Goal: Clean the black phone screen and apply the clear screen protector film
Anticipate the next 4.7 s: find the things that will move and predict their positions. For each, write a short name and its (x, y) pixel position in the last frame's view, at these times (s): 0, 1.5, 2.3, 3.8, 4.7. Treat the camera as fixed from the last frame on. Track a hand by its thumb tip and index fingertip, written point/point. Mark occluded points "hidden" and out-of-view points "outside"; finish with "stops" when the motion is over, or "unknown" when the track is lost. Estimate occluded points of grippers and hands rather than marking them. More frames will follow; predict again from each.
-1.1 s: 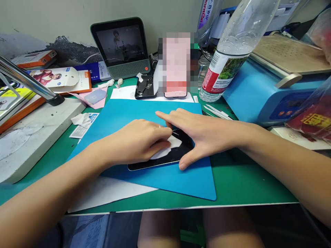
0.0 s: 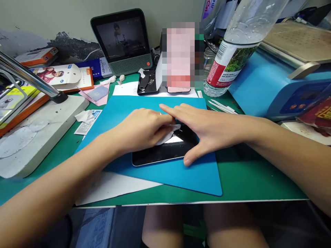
white cleaning wipe: (168, 134) (155, 146) (157, 149) (143, 158) (144, 162)
left hand: (171, 133)/(165, 139) (157, 140)/(146, 144) (160, 143)/(148, 147) (148, 154)/(139, 160) (151, 159)/(139, 163)
right hand: (183, 168)/(155, 107) (183, 157)/(156, 109) (183, 157)/(155, 111) (184, 149)/(155, 111) (186, 148)/(155, 112)

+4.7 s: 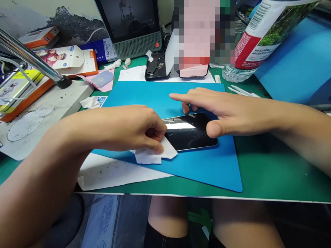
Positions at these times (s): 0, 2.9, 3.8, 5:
white cleaning wipe: (155, 151) (184, 131) (143, 98) (134, 97)
left hand: (162, 148)/(150, 152) (190, 125)/(170, 129) (136, 100)/(142, 101) (156, 154)/(146, 121)
right hand: (211, 137)/(167, 97) (216, 142)/(169, 104) (189, 141)/(175, 117) (141, 121)/(143, 126)

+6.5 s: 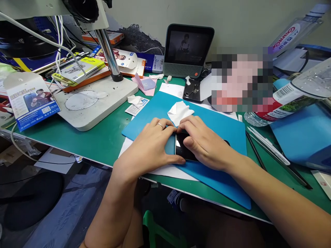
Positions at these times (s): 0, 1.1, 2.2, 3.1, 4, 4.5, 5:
clear screen protector: (188, 148) (191, 147) (200, 142) (201, 139) (200, 138) (199, 128) (198, 124)
left hand: (184, 159)/(180, 134) (185, 160)/(183, 129) (195, 161)/(189, 132) (198, 137)/(185, 139) (192, 128)/(179, 140) (188, 128)/(180, 123) (181, 107)/(175, 108)
right hand: (184, 141)/(177, 136) (206, 144)/(178, 134) (268, 128)/(189, 120) (273, 154)/(221, 138) (241, 137)/(239, 143) (235, 122)/(232, 133) (238, 120)/(217, 126)

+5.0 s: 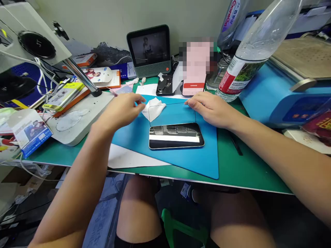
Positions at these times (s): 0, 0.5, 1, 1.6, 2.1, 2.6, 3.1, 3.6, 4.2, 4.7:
white cleaning wipe: (154, 109) (138, 102) (164, 138) (191, 130) (154, 139) (159, 144) (186, 131) (169, 129) (142, 141) (170, 136)
left hand: (144, 103)/(145, 105) (128, 93)/(131, 97) (159, 152)/(165, 142) (239, 171)/(207, 127) (173, 167)/(161, 133) (200, 192)/(181, 147) (243, 168)/(205, 130) (202, 151)/(180, 125) (169, 171)/(159, 142) (210, 167)/(191, 137)
right hand: (188, 101)/(186, 111) (190, 99)/(185, 111) (191, 98)/(185, 109) (197, 94)/(183, 104) (198, 94)/(185, 107) (205, 91)/(182, 106) (210, 89)/(181, 106) (211, 90)/(181, 106) (207, 89)/(182, 106) (206, 89)/(182, 105)

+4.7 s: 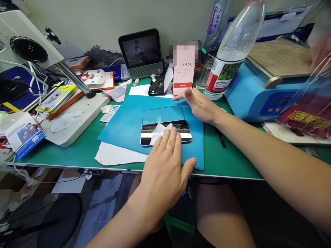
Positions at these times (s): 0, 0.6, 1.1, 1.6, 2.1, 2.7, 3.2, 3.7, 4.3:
white cleaning wipe: (161, 132) (168, 123) (139, 130) (134, 136) (157, 128) (155, 129) (137, 131) (138, 132) (155, 126)
left hand: (196, 158)/(180, 132) (206, 146)/(186, 122) (162, 148)/(152, 127) (154, 158)/(146, 134) (192, 151)/(174, 127) (192, 164)/(169, 129) (167, 155)/(153, 129) (171, 156)/(157, 131) (197, 152)/(173, 125)
right hand: (188, 87)/(172, 103) (187, 87)/(172, 103) (174, 138)/(167, 119) (178, 146)/(169, 123) (177, 143)/(170, 124) (177, 144)/(169, 124) (187, 143)/(180, 123) (183, 133)/(181, 122) (190, 146)/(182, 122)

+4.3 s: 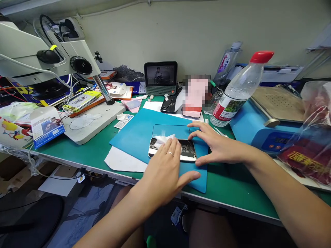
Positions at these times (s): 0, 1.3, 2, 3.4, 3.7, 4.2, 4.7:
white cleaning wipe: (163, 141) (151, 145) (166, 144) (175, 142) (162, 144) (172, 142) (155, 143)
left hand: (200, 174)/(180, 143) (175, 165)/(167, 145) (195, 167)/(183, 146) (206, 167)/(193, 146) (188, 171)/(177, 147) (201, 171)/(188, 147) (178, 166)/(173, 147)
right hand: (194, 166)/(188, 142) (196, 166)/(190, 143) (194, 164)/(190, 143) (192, 161)/(190, 142) (192, 160)/(190, 142) (192, 161)/(190, 148) (188, 160)/(188, 142)

